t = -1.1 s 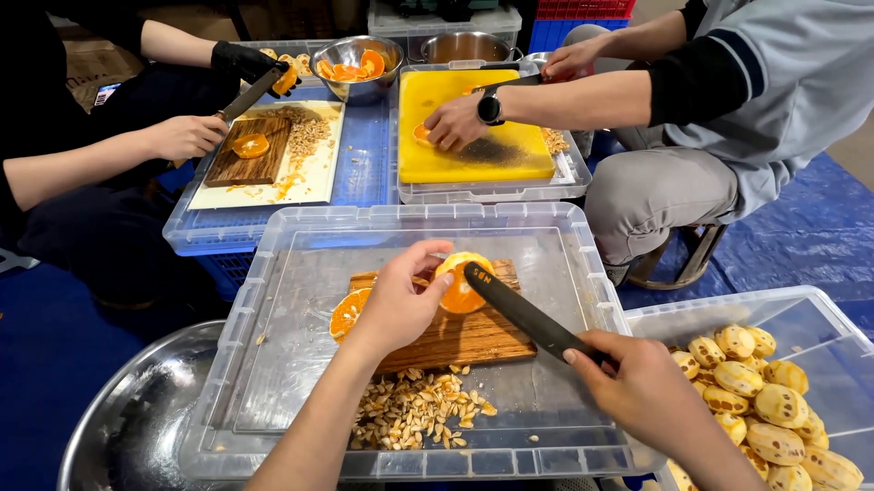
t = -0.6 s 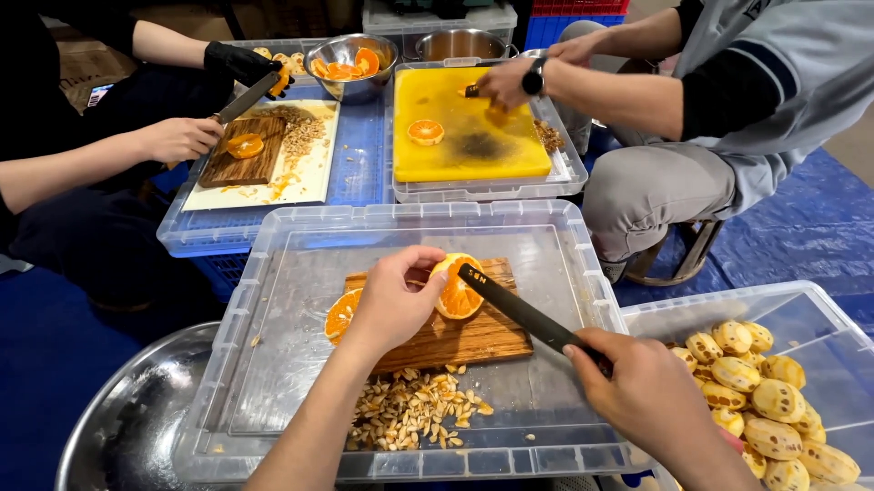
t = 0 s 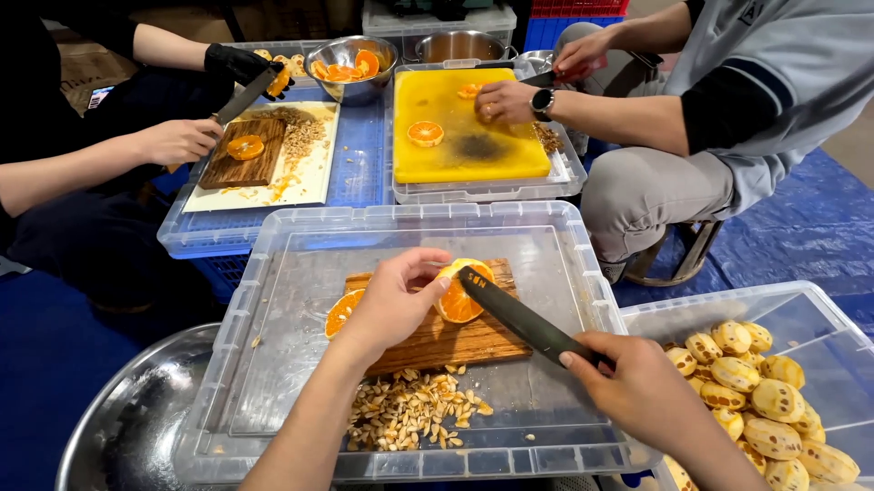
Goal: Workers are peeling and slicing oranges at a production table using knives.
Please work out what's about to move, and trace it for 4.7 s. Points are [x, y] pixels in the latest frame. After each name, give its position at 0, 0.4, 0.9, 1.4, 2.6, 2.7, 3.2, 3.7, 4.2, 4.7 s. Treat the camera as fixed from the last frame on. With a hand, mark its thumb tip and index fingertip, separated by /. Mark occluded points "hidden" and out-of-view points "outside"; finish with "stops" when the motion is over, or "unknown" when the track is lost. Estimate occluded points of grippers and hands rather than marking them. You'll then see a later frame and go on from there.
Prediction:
black-bladed knife: [544, 334] [548, 331] [553, 333] [547, 336] [542, 333] [543, 332] [541, 335] [551, 334] [571, 323] [566, 328]
thick peeled orange slice: [462, 291] [458, 289] [467, 296] [469, 295] [450, 286] [455, 287] [453, 287] [436, 289] [459, 295] [457, 297]
left hand: [445, 279]/[453, 261] [448, 278]/[452, 262] [448, 293]/[443, 253] [451, 290]/[444, 251] [452, 268]/[435, 245] [457, 284]/[453, 264] [451, 273]/[448, 256] [434, 266]/[436, 256] [443, 288]/[452, 269] [433, 299]/[438, 291]
right hand: [568, 358]/[576, 379] [580, 353]/[577, 364] [588, 356]/[580, 350] [581, 359]/[572, 360] [570, 357]/[565, 362] [569, 357]/[567, 366] [566, 358]/[565, 369] [578, 356]/[573, 367] [598, 346]/[591, 353] [597, 349]/[593, 364]

